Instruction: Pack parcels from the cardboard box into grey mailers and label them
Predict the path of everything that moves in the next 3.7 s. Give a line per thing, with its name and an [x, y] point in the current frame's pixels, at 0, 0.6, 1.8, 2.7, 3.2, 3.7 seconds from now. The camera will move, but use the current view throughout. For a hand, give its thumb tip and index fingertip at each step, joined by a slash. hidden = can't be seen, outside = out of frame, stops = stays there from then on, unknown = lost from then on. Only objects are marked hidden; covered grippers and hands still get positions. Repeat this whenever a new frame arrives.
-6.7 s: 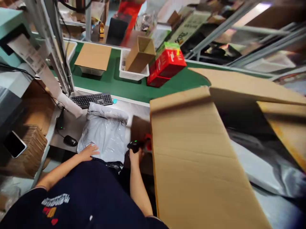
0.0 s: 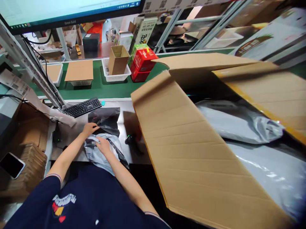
light grey plastic-wrapped parcel: [105, 151] [105, 152] [111, 149] [113, 147] [105, 146] [105, 153]
left hand: [98, 126]/[98, 127] [93, 132]/[93, 132] [96, 134]/[96, 133] [97, 137]/[95, 136] [95, 135]/[93, 133] [90, 138]/[92, 137]
right hand: [95, 141]/[95, 141] [106, 134]/[109, 134] [97, 142]/[96, 134] [101, 142]/[100, 137] [119, 133]/[120, 132] [121, 138]/[119, 140]

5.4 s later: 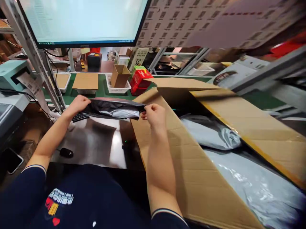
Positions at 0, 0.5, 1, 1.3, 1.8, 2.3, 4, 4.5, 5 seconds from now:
dark grey mailer bag: [114, 107] [103, 137] [104, 140] [104, 141] [105, 140] [105, 141] [108, 144] stops
left hand: [89, 107]/[85, 111] [84, 153]/[83, 145] [85, 156]/[87, 147] [95, 163]/[100, 163] [109, 164]/[117, 162] [106, 168]/[111, 161] [79, 174]/[78, 172] [60, 191]/[61, 186] [77, 165]/[83, 164]
right hand: [142, 112]/[142, 115] [116, 157]/[118, 156] [120, 163]/[121, 163] [122, 171]/[122, 173] [108, 171]/[108, 167] [103, 161]/[105, 158] outside unknown

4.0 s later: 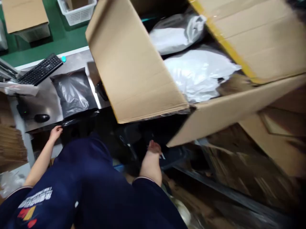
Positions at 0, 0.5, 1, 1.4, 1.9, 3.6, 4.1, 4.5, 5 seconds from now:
white shipping label: hidden hidden hidden hidden hidden hidden outside outside [76, 94]
left hand: [63, 129]/[62, 128] [54, 146]/[54, 143] [61, 124]/[66, 121] [65, 122]/[72, 118] [63, 113]/[67, 114] outside outside outside [54, 94]/[56, 99]

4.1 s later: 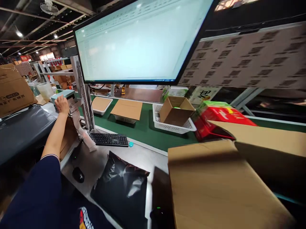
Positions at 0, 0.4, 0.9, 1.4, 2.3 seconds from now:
white shipping label: [72, 104] [80, 106] [120, 184] [111, 185] [123, 176]
left hand: [66, 100]/[68, 99] [90, 115]/[91, 115] [109, 181]/[105, 182] [105, 176]/[105, 167] [120, 172]/[118, 174]

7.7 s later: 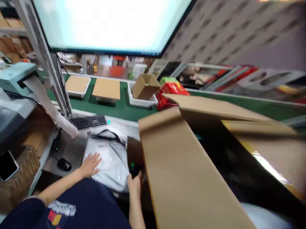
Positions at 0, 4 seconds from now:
left hand: [97, 170]/[101, 158] outside
right hand: [130, 171]/[139, 165] outside

